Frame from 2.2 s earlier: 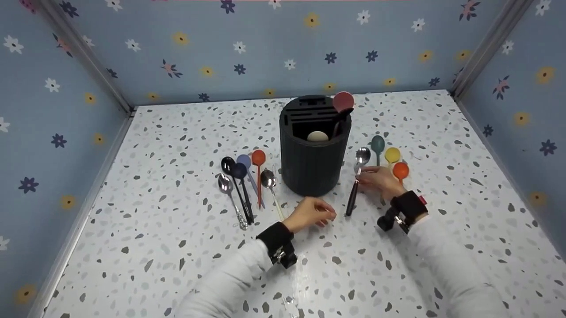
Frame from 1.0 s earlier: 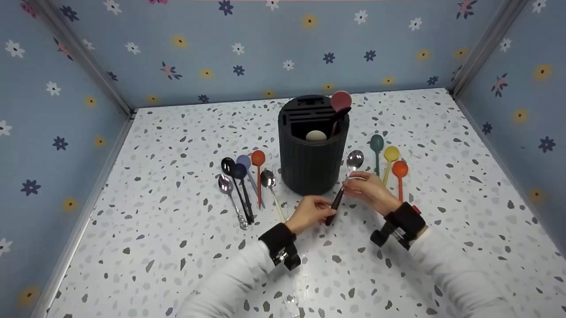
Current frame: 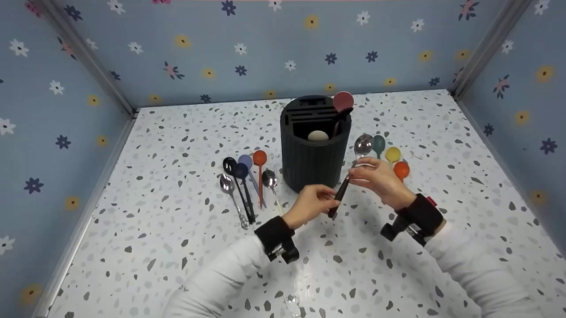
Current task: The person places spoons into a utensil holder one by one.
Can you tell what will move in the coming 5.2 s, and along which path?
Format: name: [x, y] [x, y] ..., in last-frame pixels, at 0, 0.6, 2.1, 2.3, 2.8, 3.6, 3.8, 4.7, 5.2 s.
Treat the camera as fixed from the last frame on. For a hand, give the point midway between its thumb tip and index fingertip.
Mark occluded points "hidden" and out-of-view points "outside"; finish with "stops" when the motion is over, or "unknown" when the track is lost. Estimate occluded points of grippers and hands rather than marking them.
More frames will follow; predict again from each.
steel spoon with dark brown handle: [349, 175] [352, 163] [365, 103] [365, 101] [361, 98] [355, 102] [353, 107] [337, 127] hidden
left hand: [332, 195] [335, 183] [342, 129] [341, 125] [338, 119] [333, 117] [334, 119] [336, 150] [333, 172]
right hand: [346, 162] [351, 149] [366, 88] [368, 84] [364, 82] [357, 91] [354, 97] [351, 114] [363, 129]

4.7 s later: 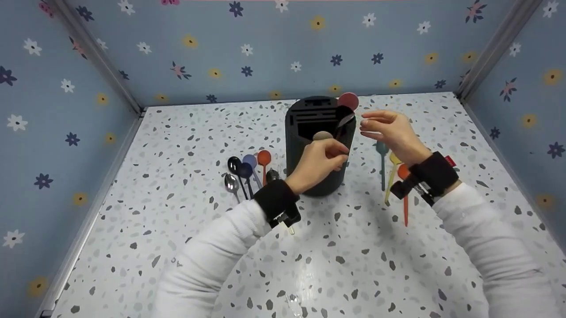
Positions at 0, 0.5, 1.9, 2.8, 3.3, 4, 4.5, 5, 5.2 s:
bright orange plastic spoon: [406, 196] [406, 196] [406, 196] [405, 191] [396, 188] [374, 189] [363, 192] [353, 194] [353, 194]
left hand: [340, 150] [337, 173] [326, 198] [326, 205] [327, 208] [335, 209] [339, 208] stops
right hand: [356, 115] [368, 131] [401, 172] [397, 181] [387, 176] [370, 177] [358, 181] [350, 181] [349, 181]

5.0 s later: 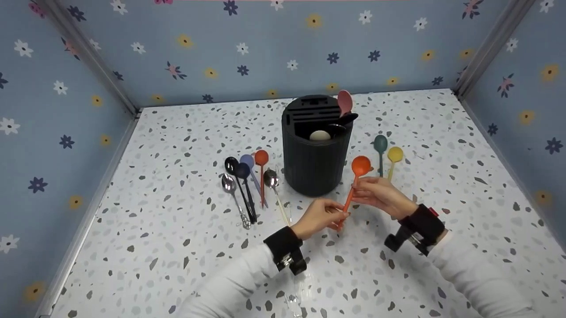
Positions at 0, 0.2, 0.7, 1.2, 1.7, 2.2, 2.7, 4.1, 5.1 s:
bright orange plastic spoon: [350, 194] [350, 195] [351, 185] [353, 172] [356, 148] [359, 124] [360, 103] [341, 109] [322, 135]
left hand: [340, 210] [338, 209] [338, 202] [338, 190] [341, 167] [341, 146] [341, 125] [328, 114] [258, 133]
right hand: [348, 181] [347, 180] [349, 172] [352, 158] [355, 137] [358, 114] [359, 92] [340, 101] [340, 139]

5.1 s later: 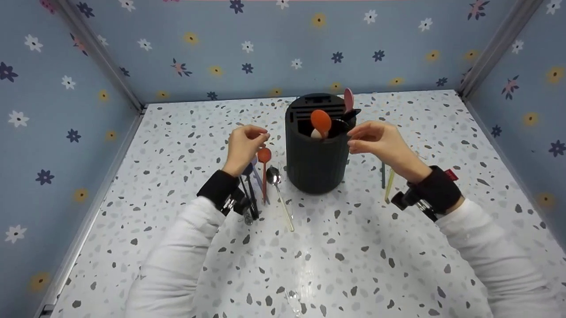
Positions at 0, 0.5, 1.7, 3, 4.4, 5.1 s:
silver spoon with ornate handle: [245, 217] [245, 217] [239, 198] [238, 199] [275, 177] [278, 154]
left hand: [262, 130] [252, 154] [230, 184] [231, 187] [270, 164] [274, 138]
right hand: [343, 136] [334, 159] [328, 189] [323, 195] [283, 193] [285, 171]

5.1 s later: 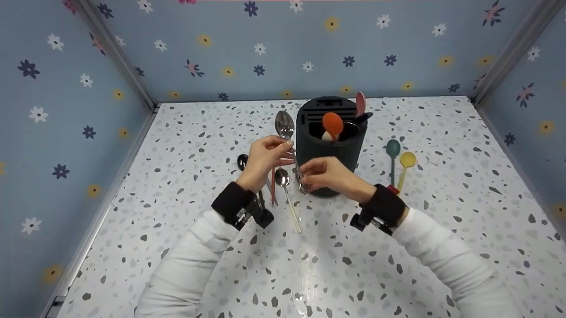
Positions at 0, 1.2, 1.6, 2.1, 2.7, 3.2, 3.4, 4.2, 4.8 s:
silver spoon with ornate handle: [294, 155] [297, 105] [304, 102] [307, 101] hidden hidden hidden hidden hidden
left hand: [285, 139] [288, 90] [296, 87] [299, 86] [285, 94] [265, 120] [260, 131] [249, 158] [246, 169]
right hand: [295, 173] [299, 124] [304, 117] [306, 114] [309, 118] [307, 136] [306, 143] [300, 172] [307, 188]

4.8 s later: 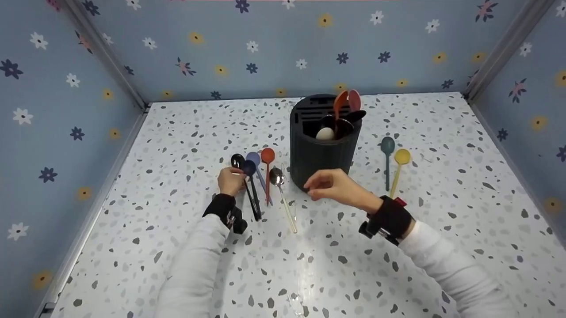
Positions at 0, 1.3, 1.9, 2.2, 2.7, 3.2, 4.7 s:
glossy black spoon: [247, 187] [246, 192] [245, 193] [249, 192] [264, 189] [280, 186] [298, 144]
left hand: [240, 169] [237, 180] [236, 183] [241, 183] [255, 180] [271, 175] [289, 131]
right hand: [302, 188] [309, 197] [303, 206] [298, 208] [288, 210] [286, 208] [300, 174]

